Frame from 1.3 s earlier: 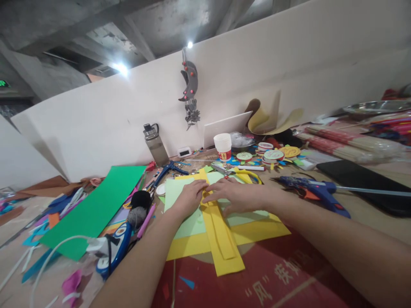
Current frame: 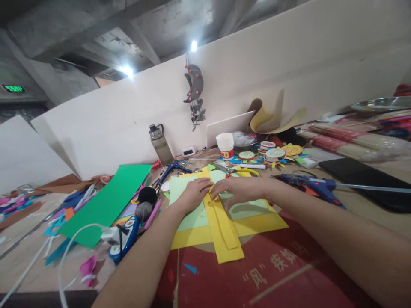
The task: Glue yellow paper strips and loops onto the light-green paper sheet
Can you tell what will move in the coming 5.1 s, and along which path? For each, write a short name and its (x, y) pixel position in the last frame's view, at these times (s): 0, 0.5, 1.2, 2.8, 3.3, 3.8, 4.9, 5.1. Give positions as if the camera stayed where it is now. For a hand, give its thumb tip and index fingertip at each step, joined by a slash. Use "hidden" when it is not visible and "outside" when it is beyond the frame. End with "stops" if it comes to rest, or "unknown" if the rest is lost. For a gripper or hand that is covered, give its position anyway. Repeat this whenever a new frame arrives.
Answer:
narrow yellow paper strip: (219, 214) (218, 213) (215, 195) (206, 186) (213, 207) hidden (211, 192) (211, 192)
blue hot glue gun: (318, 187) (318, 187) (318, 187) hidden (272, 146) (242, 161) (227, 178) (227, 176)
left hand: (210, 188)/(215, 184) (210, 188)/(214, 184) (211, 192)/(217, 186) (202, 172)/(205, 177) (210, 189)/(212, 186) unknown
right hand: (226, 208)/(211, 200) (225, 213)/(210, 206) (213, 179)/(216, 187) unknown

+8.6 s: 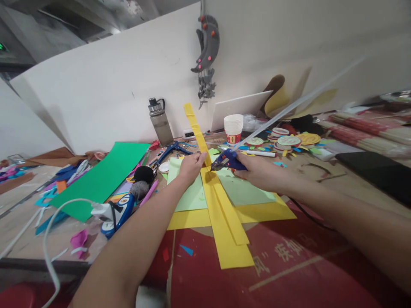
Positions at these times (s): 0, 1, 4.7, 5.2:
blue hot glue gun: (229, 160) (236, 163) (236, 160) (324, 149)
right hand: (233, 170)/(233, 165) (240, 174)/(243, 171) (242, 171)/(242, 167) (322, 161)/(336, 172)

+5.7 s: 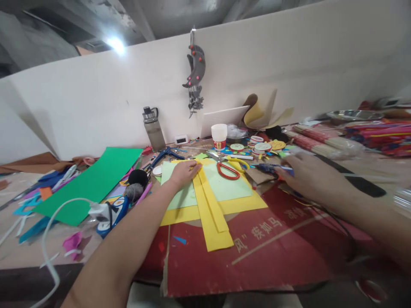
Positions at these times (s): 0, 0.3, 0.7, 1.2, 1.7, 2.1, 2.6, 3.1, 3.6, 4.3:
narrow yellow paper strip: (205, 184) (206, 182) (209, 186) (205, 184) (209, 183) (214, 183) (217, 181) (207, 183) (206, 185) (208, 192)
blue hot glue gun: (281, 171) (289, 176) stops
left hand: (200, 165)/(198, 171) (197, 169)/(200, 165) (192, 173)/(200, 168) (190, 173)/(200, 171) (191, 175)/(202, 173) (197, 174)/(203, 170) (201, 175)/(206, 170) (196, 164)/(198, 165) (195, 169)/(199, 170) (199, 176)/(203, 175)
right hand: (275, 168)/(280, 168) (217, 173)/(210, 160) (204, 172)/(198, 174) (203, 169)/(204, 176) unknown

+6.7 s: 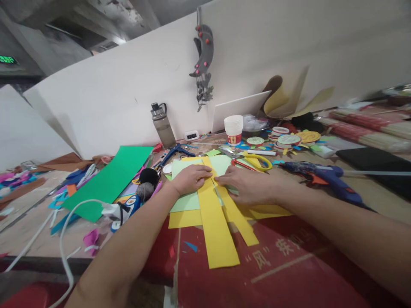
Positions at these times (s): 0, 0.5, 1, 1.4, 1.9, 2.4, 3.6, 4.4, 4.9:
narrow yellow paper strip: (222, 192) (225, 192) (221, 181) (222, 167) (222, 144) (240, 129) (213, 196) (214, 193) (215, 188)
left hand: (202, 179)/(214, 177) (206, 183)/(217, 182) (207, 181)/(218, 179) (212, 170)/(214, 169) (218, 158)/(219, 160) (225, 163)/(225, 166) (200, 176)/(208, 174) (207, 180)/(212, 179) (208, 184)/(215, 183)

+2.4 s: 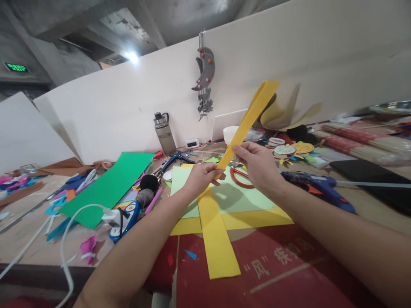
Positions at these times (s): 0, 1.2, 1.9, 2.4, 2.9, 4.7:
narrow yellow paper strip: (239, 139) (213, 203) (214, 201) (215, 195) (216, 195) (201, 178)
blue hot glue gun: (319, 186) (319, 186) (319, 186) (319, 186) (319, 186) (248, 172)
left hand: (225, 170)/(225, 173) (201, 183)/(208, 181) (208, 187)/(213, 186) (208, 191)/(215, 190) (213, 198)/(218, 192) (199, 164)/(199, 164)
right hand: (233, 147)/(236, 151) (221, 202)/(208, 200) (224, 212)/(210, 200) (215, 211)/(214, 193) (225, 196)/(217, 195) (251, 186)/(252, 186)

